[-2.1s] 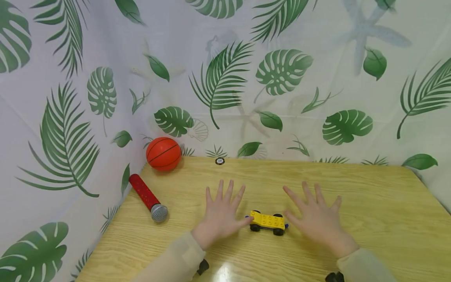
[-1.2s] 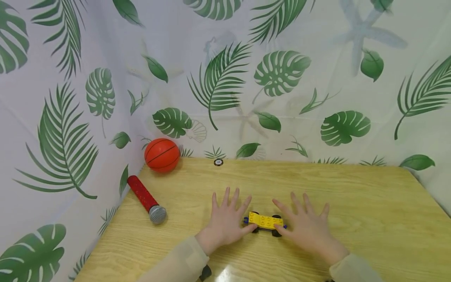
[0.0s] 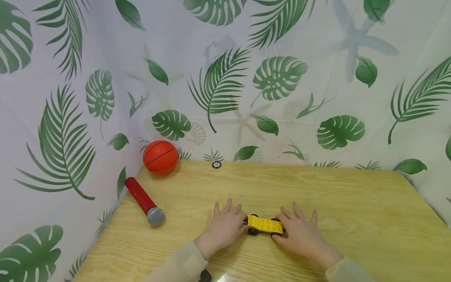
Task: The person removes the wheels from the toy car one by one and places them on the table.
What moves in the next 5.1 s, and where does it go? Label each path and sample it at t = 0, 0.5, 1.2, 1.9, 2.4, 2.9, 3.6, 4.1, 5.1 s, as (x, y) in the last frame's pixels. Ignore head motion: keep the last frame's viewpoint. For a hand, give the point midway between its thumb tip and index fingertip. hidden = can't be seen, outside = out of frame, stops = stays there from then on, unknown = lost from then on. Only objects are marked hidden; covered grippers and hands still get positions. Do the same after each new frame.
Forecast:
yellow and blue toy car: (265, 225) (266, 215) (267, 202) (269, 194) (263, 193) (257, 191) stops
black toy wheel: (276, 219) (277, 210) (279, 198) (282, 193) (278, 193) (272, 193) (268, 196) (271, 196) (270, 204)
black toy wheel: (254, 215) (255, 206) (257, 189) (261, 180) (257, 178) (253, 177) (251, 177) (254, 178) (257, 182)
left hand: (253, 216) (253, 207) (255, 190) (262, 184) (260, 182) (257, 180) (254, 180) (256, 181) (261, 184)
right hand: (276, 220) (277, 211) (279, 200) (280, 197) (276, 196) (271, 197) (271, 192) (271, 191) (268, 199)

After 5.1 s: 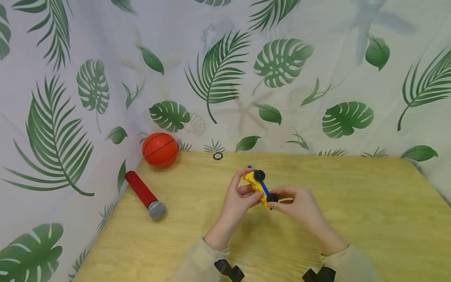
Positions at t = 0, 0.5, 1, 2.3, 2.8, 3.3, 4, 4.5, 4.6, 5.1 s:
yellow and blue toy car: (259, 187) (259, 194) (258, 195) (256, 193) (257, 195) (257, 194) (252, 193) (241, 188) stops
black toy wheel: (273, 198) (272, 205) (271, 207) (268, 204) (269, 207) (270, 206) (277, 198) stops
black toy wheel: (259, 175) (262, 182) (260, 184) (257, 181) (259, 182) (259, 181) (250, 179) (238, 174) stops
left hand: (263, 177) (264, 183) (263, 184) (262, 183) (262, 184) (261, 182) (255, 180) (245, 177) stops
right hand: (271, 193) (271, 200) (271, 202) (270, 199) (270, 203) (272, 203) (277, 193) stops

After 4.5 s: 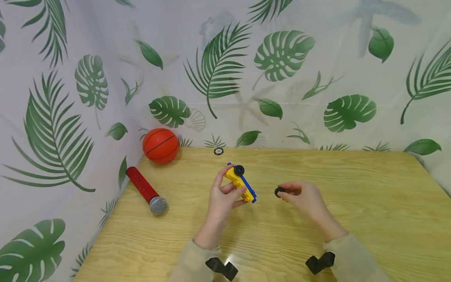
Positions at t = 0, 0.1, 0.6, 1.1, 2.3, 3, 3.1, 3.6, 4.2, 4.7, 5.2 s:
yellow and blue toy car: (242, 183) (241, 183) (241, 183) (242, 183) (241, 183) (242, 183) (243, 183) (245, 186) (254, 191) (257, 193) (260, 196)
black toy wheel: (239, 170) (238, 170) (238, 170) (239, 170) (238, 169) (240, 170) (241, 170) (243, 171) (254, 177) (259, 179) (263, 182)
left hand: (245, 173) (244, 173) (243, 172) (244, 173) (242, 172) (245, 173) (245, 172) (248, 174) (255, 178) (260, 180) (262, 183)
right hand: (281, 185) (281, 186) (279, 186) (281, 189) (281, 191) (284, 190) (285, 189) (287, 184) (282, 174) (278, 172) (270, 175)

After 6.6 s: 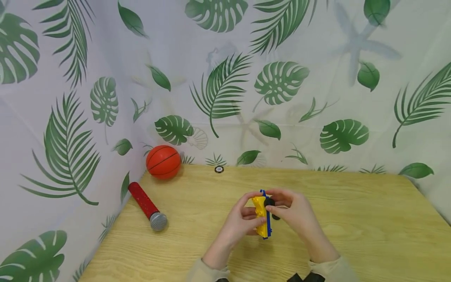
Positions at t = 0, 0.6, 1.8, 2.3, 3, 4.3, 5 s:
yellow and blue toy car: (263, 215) (263, 215) (264, 215) (265, 215) (267, 215) (256, 205) (253, 204)
black toy wheel: (269, 203) (269, 204) (272, 205) (272, 205) (274, 205) (286, 198) (297, 200)
left hand: (268, 200) (268, 199) (271, 200) (271, 199) (273, 200) (262, 192) (257, 190)
right hand: (270, 193) (271, 196) (274, 199) (275, 198) (277, 198) (288, 193) (298, 193)

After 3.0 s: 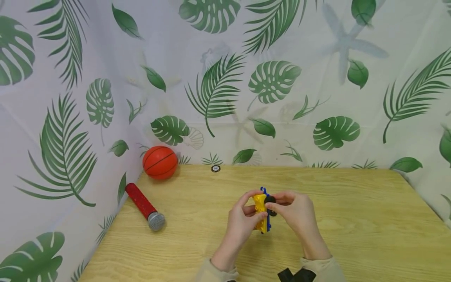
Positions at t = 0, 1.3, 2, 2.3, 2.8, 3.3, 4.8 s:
yellow and blue toy car: (263, 211) (253, 201) stops
black toy wheel: (270, 201) (281, 193) (292, 195) (295, 197) (294, 204) (293, 209) (294, 211)
left hand: (269, 196) (258, 189) (253, 187) stops
right hand: (272, 195) (283, 189) (293, 189) (296, 192) (295, 198) (294, 203) (298, 188)

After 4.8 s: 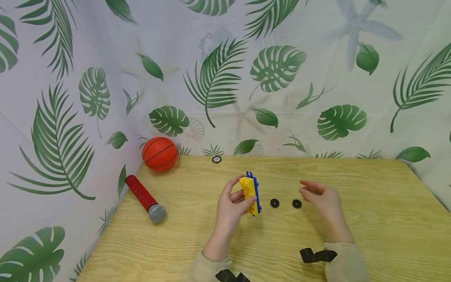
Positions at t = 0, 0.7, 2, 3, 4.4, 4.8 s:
yellow and blue toy car: (252, 193) (252, 193) (265, 203) (261, 199) (256, 192) (258, 194)
left hand: (254, 181) (258, 182) (271, 190) (263, 185) (254, 179) (260, 182)
right hand: (301, 181) (291, 175) (276, 183) (279, 184) (271, 186) (273, 189)

